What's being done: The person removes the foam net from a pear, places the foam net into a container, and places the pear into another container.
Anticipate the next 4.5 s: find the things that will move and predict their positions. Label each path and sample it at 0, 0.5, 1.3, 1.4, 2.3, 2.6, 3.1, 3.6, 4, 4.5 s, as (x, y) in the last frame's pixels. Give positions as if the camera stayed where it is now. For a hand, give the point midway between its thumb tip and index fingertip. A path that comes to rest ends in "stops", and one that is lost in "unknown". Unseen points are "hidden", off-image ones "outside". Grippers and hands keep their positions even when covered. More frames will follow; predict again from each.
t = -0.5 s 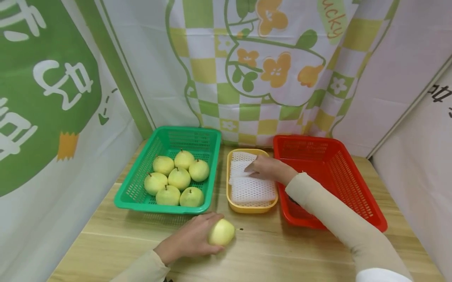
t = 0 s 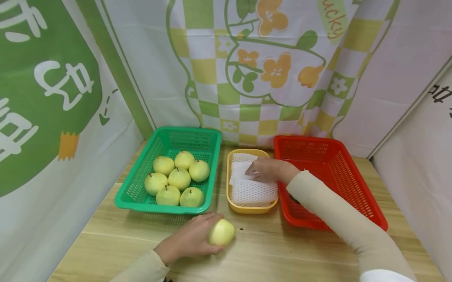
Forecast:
yellow pear: (222, 233) (222, 232) (223, 232) (223, 232) (225, 236) (226, 224) (189, 154) (176, 133) (172, 139) (170, 146)
left hand: (217, 229) (218, 229) (219, 228) (219, 228) (221, 233) (224, 222) (190, 155) (176, 135) (172, 137) (169, 142)
right hand: (243, 176) (251, 169) (268, 188) (269, 192) (269, 205) (269, 205) unknown

